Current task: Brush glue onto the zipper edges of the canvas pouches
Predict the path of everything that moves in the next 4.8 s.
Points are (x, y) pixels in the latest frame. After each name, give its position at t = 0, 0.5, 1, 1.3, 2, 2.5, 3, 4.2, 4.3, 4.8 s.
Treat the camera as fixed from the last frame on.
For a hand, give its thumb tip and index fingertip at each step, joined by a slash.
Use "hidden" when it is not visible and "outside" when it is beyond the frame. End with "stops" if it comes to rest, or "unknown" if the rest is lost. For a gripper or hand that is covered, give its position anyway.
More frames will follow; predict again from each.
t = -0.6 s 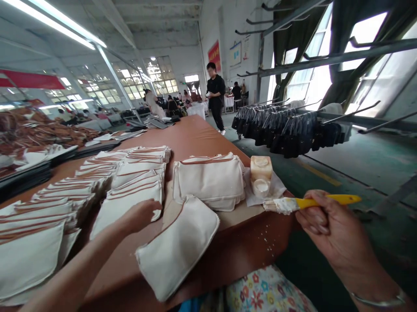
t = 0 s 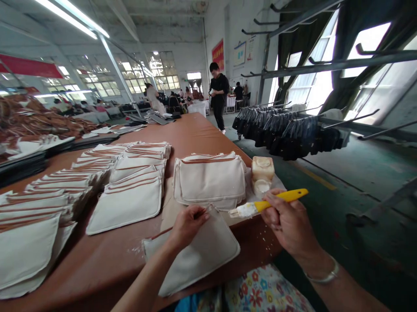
yellow-handled glue brush: (268, 204) (267, 201) (279, 201) (268, 215) (280, 237) (276, 219) (273, 208) (279, 196) (279, 191) (299, 181)
cream canvas pouch with brown zipper: (194, 251) (209, 259) (214, 268) (201, 252) (178, 252) (108, 221) (129, 207) stops
cream canvas pouch with brown zipper: (211, 180) (211, 180) (211, 180) (211, 180) (211, 180) (211, 180) (208, 177) (227, 198) (222, 198) (218, 217)
left hand: (209, 216)/(207, 218) (222, 230)/(223, 231) (227, 244)/(229, 244) (229, 255)/(234, 251) (207, 260)/(211, 253) (131, 184)/(126, 190) (185, 167)/(187, 163) (228, 183)/(231, 186) (226, 185)/(230, 186) (230, 198)/(234, 195)
right hand: (268, 195)/(270, 201) (259, 193)/(258, 200) (277, 192)/(276, 198) (265, 205)/(265, 212) (273, 227)/(271, 237) unknown

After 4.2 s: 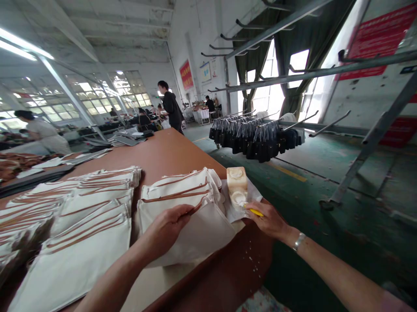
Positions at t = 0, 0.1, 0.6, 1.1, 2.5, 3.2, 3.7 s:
yellow-handled glue brush: (253, 211) (252, 205) (256, 204) (253, 215) (299, 204) (241, 233) (218, 231)
cream canvas pouch with brown zipper: (192, 234) (187, 237) (184, 262) (188, 277) hidden (166, 311) outside
left hand: (194, 214)/(200, 215) (191, 217)/(199, 216) (197, 233)/(203, 227) (203, 244)/(208, 239) unknown
right hand: (248, 210)/(244, 209) (250, 209)/(245, 208) (256, 193)/(254, 201) (246, 202)/(246, 211) (300, 192)/(299, 201) (240, 222)/(244, 228) (218, 219)/(221, 227)

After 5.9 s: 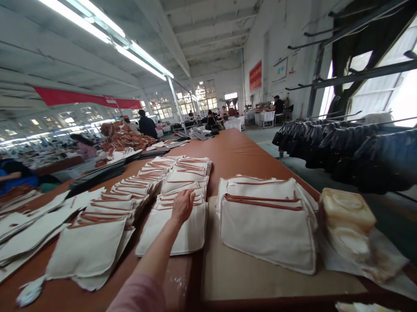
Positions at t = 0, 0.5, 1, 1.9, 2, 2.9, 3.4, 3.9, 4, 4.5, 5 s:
cream canvas pouch with brown zipper: (266, 232) (272, 236) (274, 233) (319, 300) (321, 307) outside (277, 309) outside outside outside outside
left hand: (197, 192)/(198, 192) (292, 218)/(280, 208) (298, 216)/(294, 215) (361, 296)/(362, 301) (367, 308)/outside (364, 286)/(332, 284) (253, 217)/(245, 228) (290, 244)/(282, 247) (299, 253)/(292, 254) outside outside

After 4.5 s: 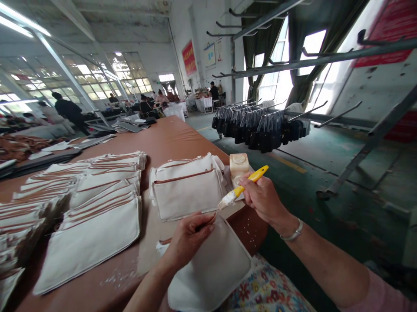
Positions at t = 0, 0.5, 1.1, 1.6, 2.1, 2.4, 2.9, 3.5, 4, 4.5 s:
yellow-handled glue brush: (243, 187) (251, 187) (239, 216) (245, 208) (249, 203) (263, 195) (271, 190) (270, 178) (251, 175) (256, 184)
cream canvas pouch with brown zipper: (208, 264) (213, 267) (190, 254) (53, 285) (91, 241) stops
cream canvas pouch with brown zipper: (188, 194) (188, 194) (188, 194) (188, 194) (188, 194) (189, 191) (188, 195) (183, 198) (184, 196) (187, 202)
left hand: (215, 226)/(219, 227) (219, 234)/(221, 234) (212, 237)/(207, 241) (54, 225)/(45, 234) (166, 184)/(167, 179) (205, 174)/(202, 173) (196, 186)/(190, 190) (196, 191)/(191, 194) (197, 184)/(194, 186) (200, 187)/(200, 189)
right hand: (237, 180)/(241, 186) (248, 179)/(250, 185) (238, 206)/(239, 216) unknown

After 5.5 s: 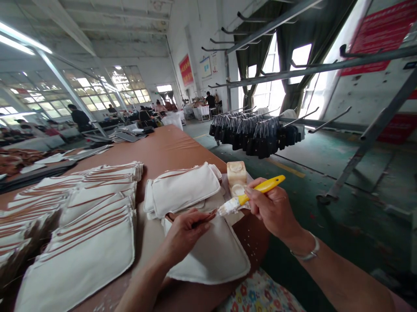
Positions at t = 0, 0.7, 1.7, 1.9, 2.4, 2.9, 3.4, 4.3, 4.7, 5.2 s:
yellow-handled glue brush: (250, 196) (260, 207) (282, 200) (265, 208) (243, 210) (222, 212) (235, 203) (257, 201) (251, 237) (256, 227)
cream canvas pouch with brown zipper: (208, 251) (209, 247) (167, 258) (167, 264) (173, 269) (194, 279) (203, 280) (175, 260) (156, 275) (115, 307)
left hand: (212, 224)/(217, 221) (217, 243)/(222, 243) (139, 246)/(145, 241) (155, 223)/(156, 230) (165, 224)/(166, 225) (197, 242)/(202, 235) (204, 245)/(208, 245) (203, 267)/(207, 263) (200, 291)/(207, 278) (152, 301)/(157, 294)
right hand: (244, 187)/(244, 194) (256, 195)/(258, 199) (284, 193)/(293, 204) (266, 199)/(273, 210) (242, 202)/(247, 207) (219, 204)/(220, 212) (234, 192)/(236, 200) (252, 193)/(251, 199) (241, 227)/(245, 235) (246, 224)/(252, 217)

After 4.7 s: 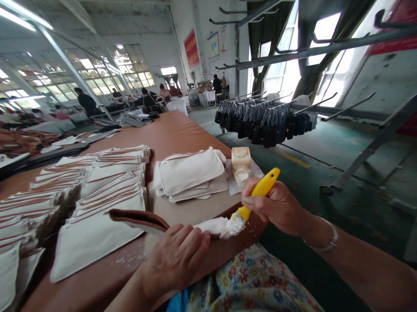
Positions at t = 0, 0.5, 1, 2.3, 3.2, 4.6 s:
yellow-handled glue brush: (251, 205) (256, 200) hidden (266, 178) (267, 175) (304, 181)
cream canvas pouch with brown zipper: (166, 230) (134, 249) (64, 239) (99, 232) stops
cream canvas pouch with brown zipper: (191, 172) (191, 172) (191, 172) (202, 216) (216, 237) (195, 236)
left hand: (203, 245)/(210, 238) (164, 251)/(168, 246) (120, 203)/(115, 205) (212, 184)/(214, 182) (222, 216)/(222, 217) (170, 187)/(171, 199)
right hand: (243, 196)/(246, 204) (248, 197)/(254, 192) unknown

